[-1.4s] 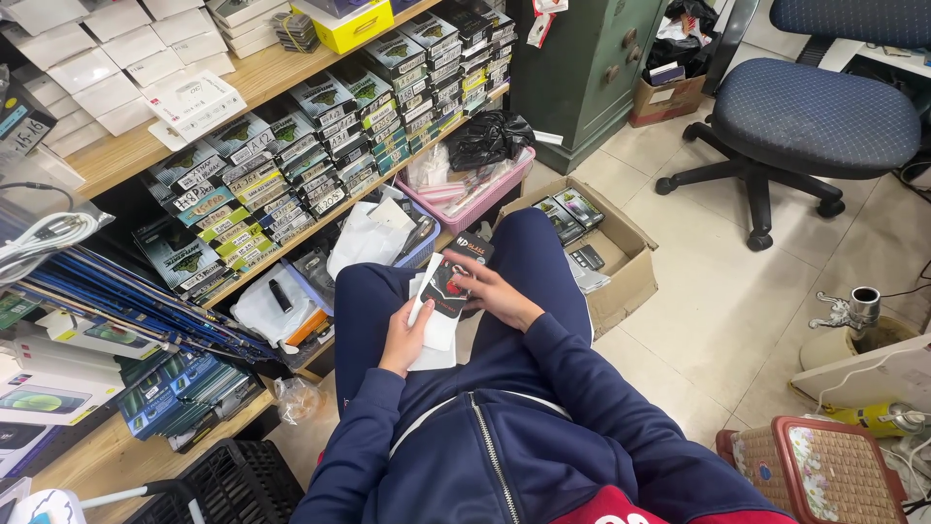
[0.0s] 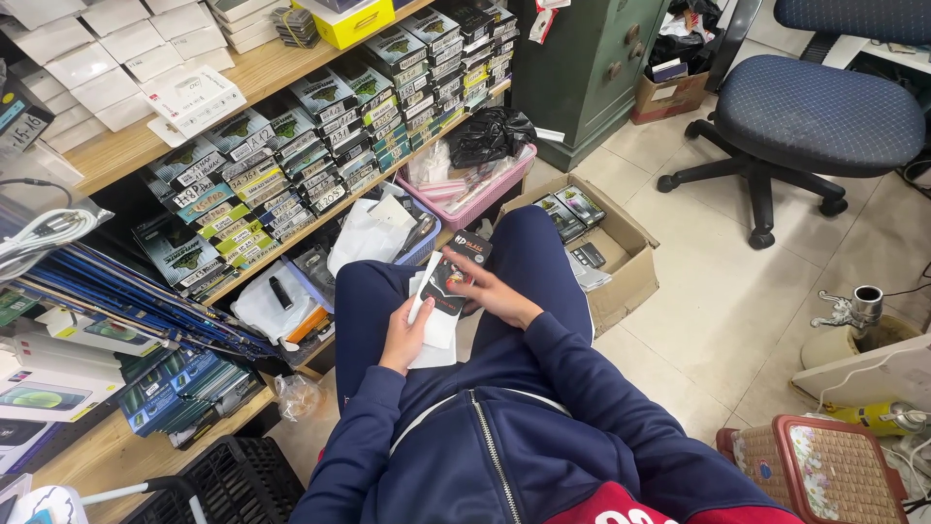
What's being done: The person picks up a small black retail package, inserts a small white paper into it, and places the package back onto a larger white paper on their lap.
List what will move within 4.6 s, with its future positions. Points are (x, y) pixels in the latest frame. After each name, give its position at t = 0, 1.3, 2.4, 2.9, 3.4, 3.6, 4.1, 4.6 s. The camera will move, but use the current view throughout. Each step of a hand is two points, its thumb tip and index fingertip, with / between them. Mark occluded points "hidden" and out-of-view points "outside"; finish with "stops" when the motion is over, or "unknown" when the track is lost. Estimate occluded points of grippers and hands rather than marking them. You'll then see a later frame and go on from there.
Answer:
black screen protector package: (455, 274) (452, 267) (451, 271) (452, 273) (448, 266) (452, 272) (440, 260) (451, 271)
right hand: (446, 286)/(443, 249) (439, 301)/(423, 288) (450, 279)/(438, 261) (454, 277)/(453, 244) (443, 297)/(428, 280) (462, 264)/(467, 233) (441, 322)/(423, 294) (461, 266)/(463, 236)

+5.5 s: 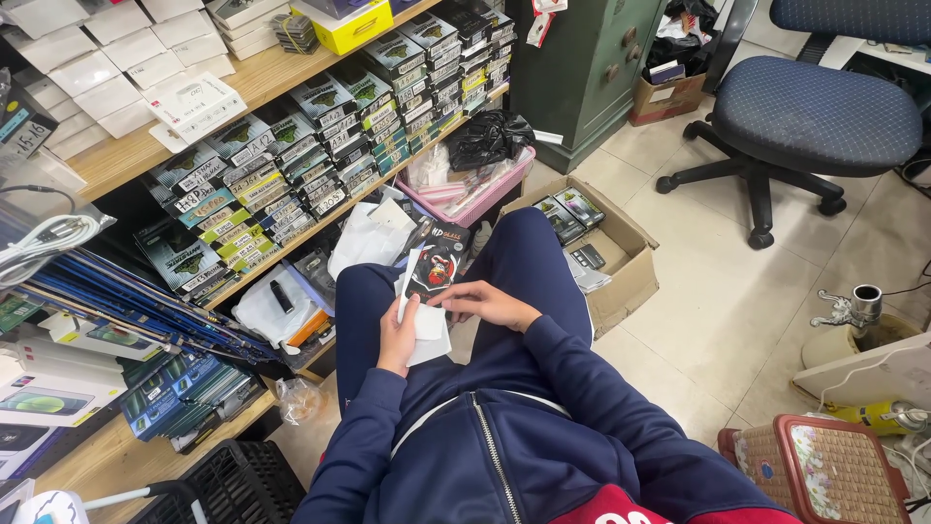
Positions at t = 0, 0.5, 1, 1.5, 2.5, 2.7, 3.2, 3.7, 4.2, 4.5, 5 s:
black screen protector package: (438, 262) (449, 271) (433, 263) (447, 271) stops
right hand: (441, 306)/(428, 303) (464, 265)/(469, 233) (439, 315)/(426, 313) (463, 264)/(462, 240) (440, 310)/(425, 294) (449, 281)/(438, 267) (446, 285)/(445, 250) (446, 281)/(435, 265) (444, 286)/(439, 256) (444, 293)/(433, 276) (457, 275)/(457, 276)

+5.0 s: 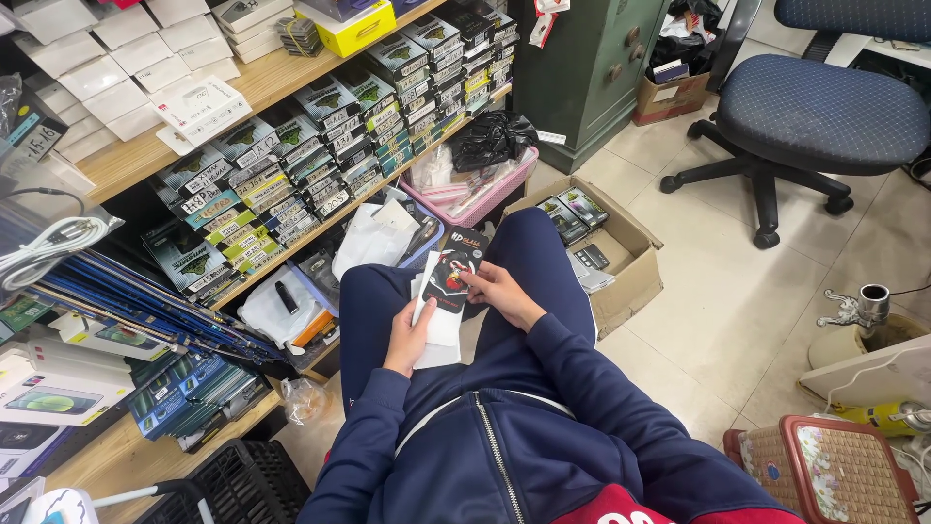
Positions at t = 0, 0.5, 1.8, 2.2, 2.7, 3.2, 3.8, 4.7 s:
black screen protector package: (455, 269) (450, 283) (463, 251) (458, 256) (478, 247) (466, 253) (454, 263) (448, 279)
right hand: (460, 275)/(460, 277) (452, 284)/(451, 287) (463, 265)/(461, 246) (458, 274)/(453, 253) (474, 259)/(478, 243) (465, 271)/(466, 248) (456, 283)/(453, 262) (461, 280)/(454, 259)

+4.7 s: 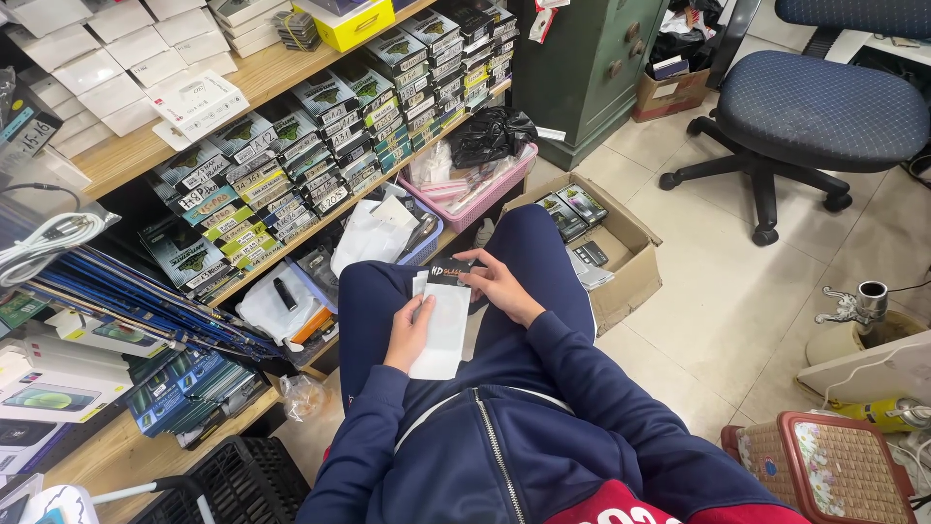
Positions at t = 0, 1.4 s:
white paper sleeves: (441, 329) (448, 311)

